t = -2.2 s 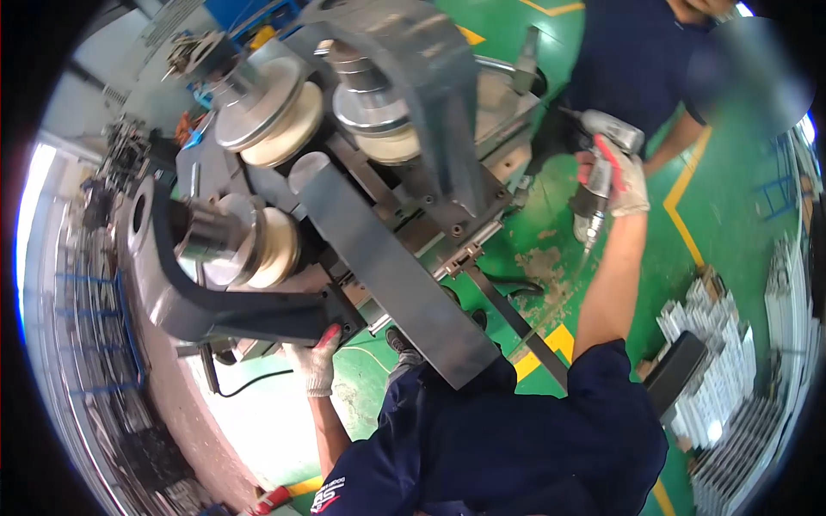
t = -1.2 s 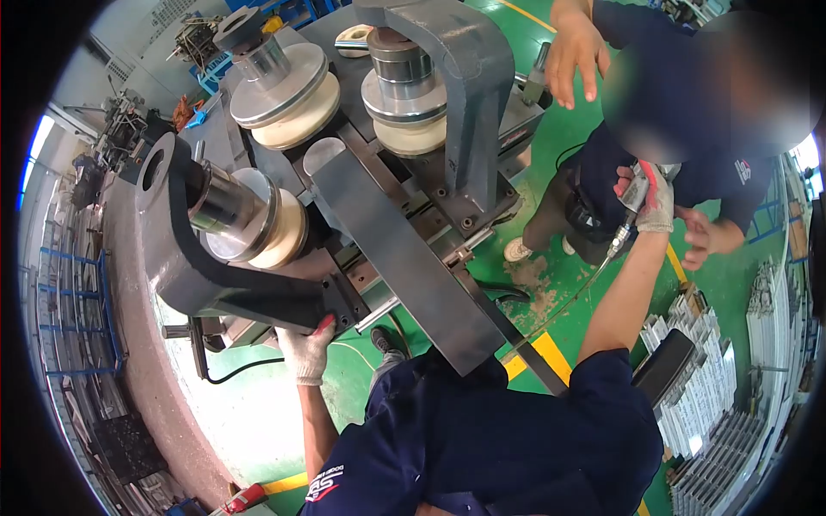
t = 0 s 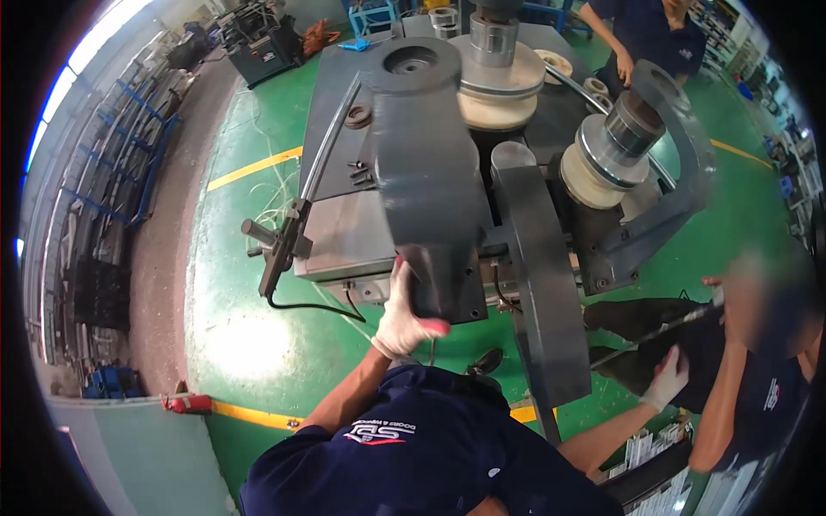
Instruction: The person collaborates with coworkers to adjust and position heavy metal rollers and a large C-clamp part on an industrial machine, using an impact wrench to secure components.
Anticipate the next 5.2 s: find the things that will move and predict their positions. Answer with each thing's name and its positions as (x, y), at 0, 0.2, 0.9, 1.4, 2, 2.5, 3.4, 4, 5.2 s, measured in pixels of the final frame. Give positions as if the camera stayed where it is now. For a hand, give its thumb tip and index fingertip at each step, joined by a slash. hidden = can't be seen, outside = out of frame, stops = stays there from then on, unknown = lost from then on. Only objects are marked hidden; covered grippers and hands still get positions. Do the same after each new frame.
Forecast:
gray C-shaped metal bracket: (429, 193) (508, 217) (481, 190) (489, 189) (500, 187) (469, 206) (346, 119) (334, 116) (230, 135)
large dark hex nut: (411, 111) (411, 111) (411, 111) (411, 111) (411, 111) (411, 111) (425, 113) (431, 102) (419, 102)
left hand: (451, 333)/(412, 256) (440, 336)/(415, 255) (429, 329)/(415, 250) (438, 327)/(424, 255) (440, 330)/(426, 256) (382, 325)/(380, 249) (327, 237)/(349, 232) (330, 242)/(350, 236) (323, 238)/(340, 235)
right hand: (681, 348)/(679, 346) (656, 371)/(650, 360) (452, 80)/(357, 132) (496, 104)/(387, 126) (466, 98)/(377, 122) (369, 273)/(391, 215) (376, 168)/(447, 152) (382, 118)/(440, 90) (466, 126)/(486, 113)

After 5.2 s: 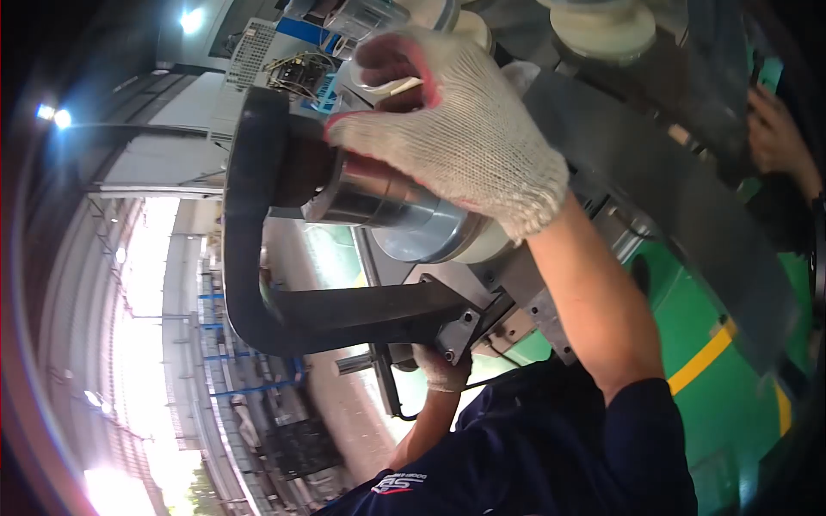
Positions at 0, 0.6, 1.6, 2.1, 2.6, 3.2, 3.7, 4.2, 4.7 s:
gray C-shaped metal bracket: (258, 310) (233, 301) (358, 251) (430, 233) (472, 227) (471, 179) (445, 246) (421, 248) (400, 274)
large dark hex nut: (305, 161) (300, 166) (297, 200) (291, 200) stops
left hand: (414, 327)/(432, 308) (474, 333)/(445, 312) (430, 328)/(447, 308) (452, 328)/(461, 306) (490, 358)/(496, 348) (494, 360)/(499, 342) (476, 353)/(496, 327) (467, 341)/(464, 313) (495, 373)/(441, 286)
right hand: (331, 139)/(371, 87) (351, 217)/(377, 170) (281, 211)/(291, 103) (295, 196)/(324, 107) (339, 303)/(388, 202) (469, 285)/(490, 170) (442, 338)/(461, 255) (421, 358)/(423, 296) (325, 411)/(294, 331)

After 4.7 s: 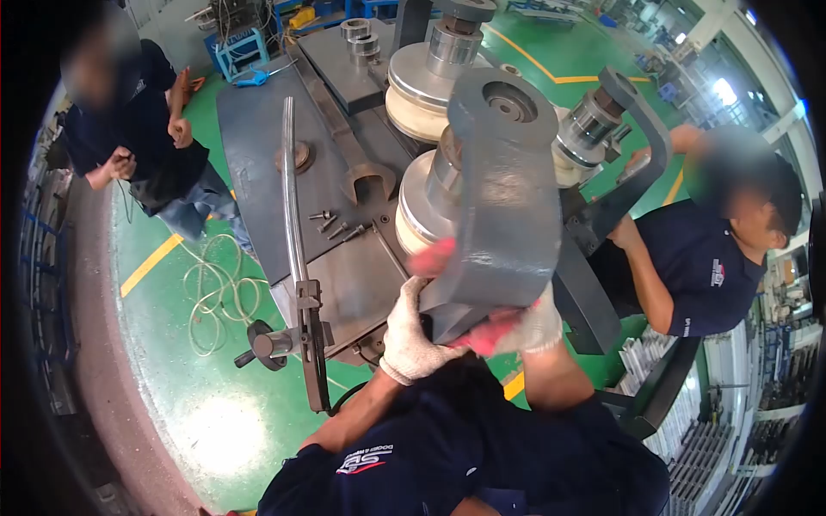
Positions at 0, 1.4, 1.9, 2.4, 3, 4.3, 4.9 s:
gray C-shaped metal bracket: (506, 245) (579, 224) (553, 276) (518, 397) (534, 508) outside (495, 506)
left hand: (469, 344)/(426, 273) (525, 315)/(497, 259) (498, 344)/(489, 296) (472, 370)/(463, 346) (430, 457)/(420, 443) (442, 487)/(468, 485) (452, 453)/(456, 438)
right hand: (471, 346)/(464, 258) (646, 273)/(589, 240) (661, 296)/(600, 299) (712, 320)/(613, 412) (696, 438)/(607, 483) (621, 504)/(614, 497) (583, 513)/(557, 467)

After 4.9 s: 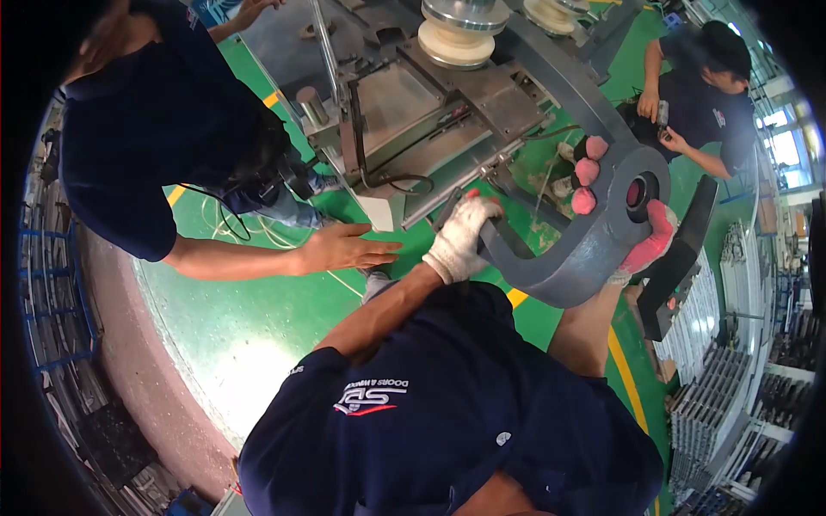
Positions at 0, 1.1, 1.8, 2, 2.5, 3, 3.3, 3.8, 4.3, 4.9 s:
gray C-shaped metal bracket: (561, 273) (579, 323) (487, 288) (481, 288) (494, 289) (483, 282) (479, 279) (489, 280) (492, 286) (486, 281)
left hand: (497, 247)/(500, 213) (463, 210)/(489, 231) (355, 224)/(369, 218) (358, 226)/(380, 225) (352, 244)/(366, 239) (347, 236)/(388, 242) (353, 233)/(391, 236) (361, 226)/(389, 238) (378, 240)/(393, 235) (400, 243)/(404, 232)
right hand: (667, 205)/(613, 137) (686, 278)/(654, 265) (558, 228)/(539, 237) (543, 221)/(532, 233) (545, 231)/(535, 234) (548, 221)/(532, 233) (551, 222)/(533, 234) (558, 220)/(533, 232) (578, 204)/(536, 214) (582, 191)/(552, 194)

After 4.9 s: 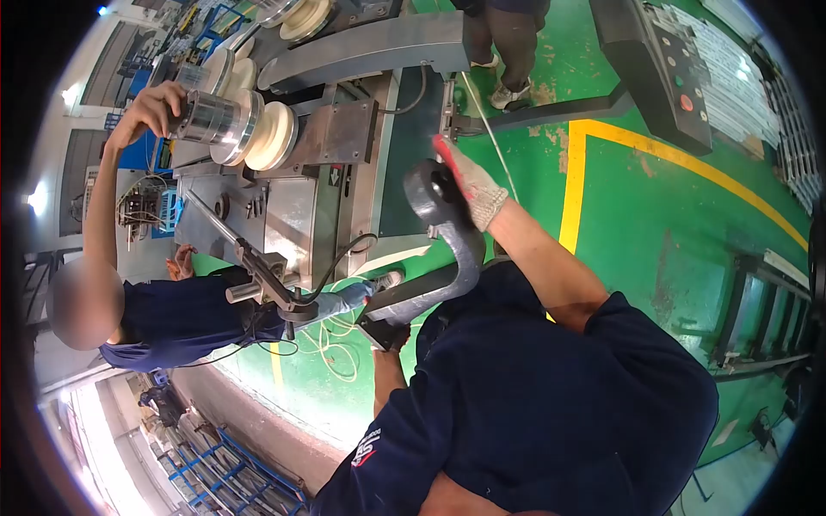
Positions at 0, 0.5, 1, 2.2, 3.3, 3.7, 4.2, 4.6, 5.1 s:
gray C-shaped metal bracket: (458, 275) (472, 274) (482, 272) (530, 268) (577, 373) (607, 327) (623, 271) (626, 253) (594, 246)
left hand: (384, 296)/(388, 280) (339, 304)/(352, 292) (349, 302)/(368, 295) (393, 295)/(406, 290) (448, 393)/(464, 390) (478, 363)/(505, 341) (559, 286)/(564, 269) (574, 268)/(581, 251) (577, 261)/(589, 262)
right hand: (441, 134)/(426, 163) (495, 151)/(475, 193) (495, 157)/(483, 190) (546, 164)/(533, 187) (617, 287)/(601, 325) (619, 240)/(612, 272) (604, 239)/(604, 255) (598, 231)/(601, 235) (577, 221)/(583, 227)

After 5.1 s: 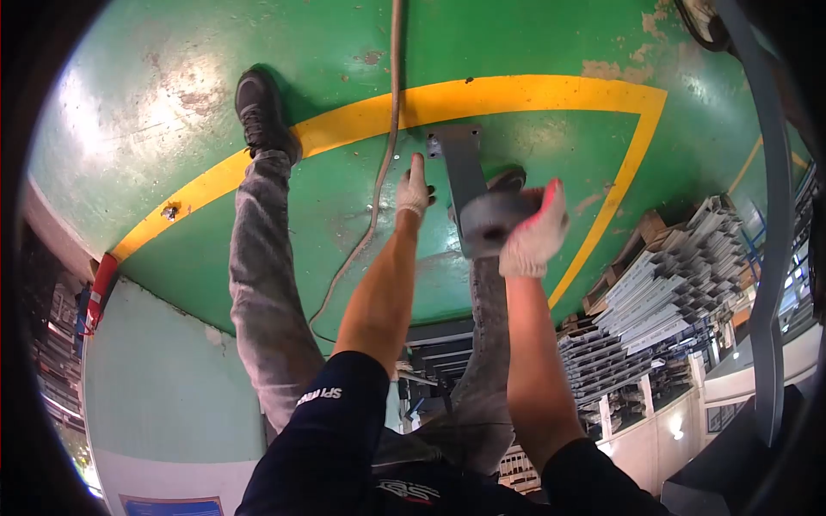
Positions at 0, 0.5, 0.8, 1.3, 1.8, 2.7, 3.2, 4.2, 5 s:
gray C-shaped metal bracket: (475, 206) (474, 184) (480, 183) (479, 141) (471, 60) (453, 55) stops
left hand: (413, 154)/(421, 167) (317, 144)/(326, 151) (349, 143)/(355, 147) (332, 141)/(338, 143) (340, 155)/(344, 129) (352, 175)/(365, 186) (170, 496)/(182, 468) unknown
right hand: (552, 180)/(531, 191) (538, 98)/(520, 116) (545, 98)/(508, 99) (490, 36)/(486, 39) outside (526, 200)/(530, 226) (639, 438)/(623, 417) outside outside

